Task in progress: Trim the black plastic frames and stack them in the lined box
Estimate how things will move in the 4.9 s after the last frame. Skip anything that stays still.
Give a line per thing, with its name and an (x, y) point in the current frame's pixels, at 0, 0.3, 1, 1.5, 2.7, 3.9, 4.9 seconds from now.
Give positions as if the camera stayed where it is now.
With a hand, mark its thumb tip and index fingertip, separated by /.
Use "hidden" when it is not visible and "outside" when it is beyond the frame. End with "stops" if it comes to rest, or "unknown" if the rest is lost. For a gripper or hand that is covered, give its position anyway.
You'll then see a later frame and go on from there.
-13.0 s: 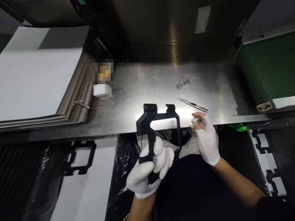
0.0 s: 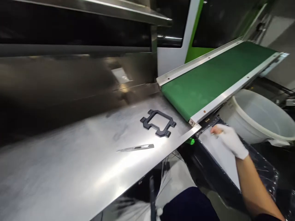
black plastic frame: hidden (146, 219) outside outside outside outside outside
slim utility knife: (136, 148) (134, 149) outside outside (161, 194) outside (164, 220)
right hand: (213, 127)/(210, 134) (132, 153)/(132, 151) outside outside (153, 203)/(153, 201) outside outside

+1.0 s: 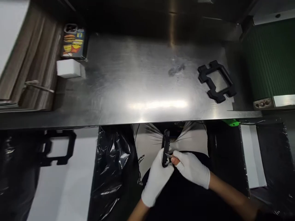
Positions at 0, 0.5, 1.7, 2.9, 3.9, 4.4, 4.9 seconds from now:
black plastic frame: (165, 148) (169, 148) (164, 148) (157, 155) stops
slim utility knife: (174, 157) (173, 159) (183, 140) (174, 165) (179, 155) (187, 152) (184, 150)
left hand: (172, 163)/(173, 156) (176, 159)/(175, 156) (149, 154)/(149, 166) (172, 164)/(166, 163) (170, 161)/(166, 165) (170, 167)/(166, 164) (168, 167)/(166, 163)
right hand: (171, 159)/(175, 166) (172, 159)/(170, 163) (176, 140)/(175, 139) (173, 165)/(177, 168) (178, 157)/(181, 164) (184, 153)/(182, 157) (185, 151)/(180, 157)

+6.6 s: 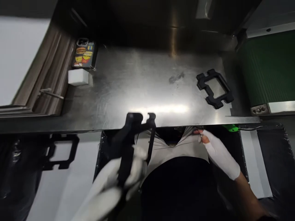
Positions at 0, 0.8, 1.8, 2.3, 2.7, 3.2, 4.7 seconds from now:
black plastic frame: (135, 150) (161, 105) (128, 134) (138, 162) (131, 164) (148, 161) (153, 167)
slim utility knife: (200, 132) (165, 114) (184, 103) stops
white sponge block: (78, 77) (78, 77) (78, 77) (78, 77) (101, 100) (150, 159) (159, 155)
left hand: (132, 170)/(139, 168) (162, 108)/(161, 110) (86, 155)/(110, 146) (148, 176)/(151, 171) (139, 188)/(142, 170) (147, 185)/(156, 170) (153, 182)/(160, 168)
right hand: (202, 134)/(196, 136) (170, 115)/(167, 114) (155, 127)/(150, 136) (98, 91)/(95, 89) (100, 107)/(94, 102) (155, 162)/(146, 152) (162, 158)/(156, 147)

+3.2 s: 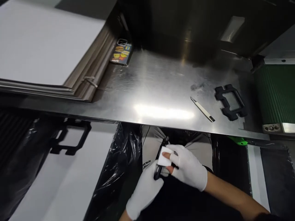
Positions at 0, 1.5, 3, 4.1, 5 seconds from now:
black plastic frame: (161, 160) (165, 166) (162, 155) (163, 152) (164, 151)
white sponge block: (165, 157) (172, 155) (171, 165) (166, 172) (165, 170)
left hand: (158, 183)/(168, 170) (164, 181)/(171, 169) (169, 175)/(168, 161) (167, 173)/(168, 161) (167, 172)/(167, 161)
right hand: (170, 161)/(163, 150) (175, 158)/(171, 147) (168, 181)/(167, 156) (166, 178)/(160, 162) (164, 177)/(159, 161)

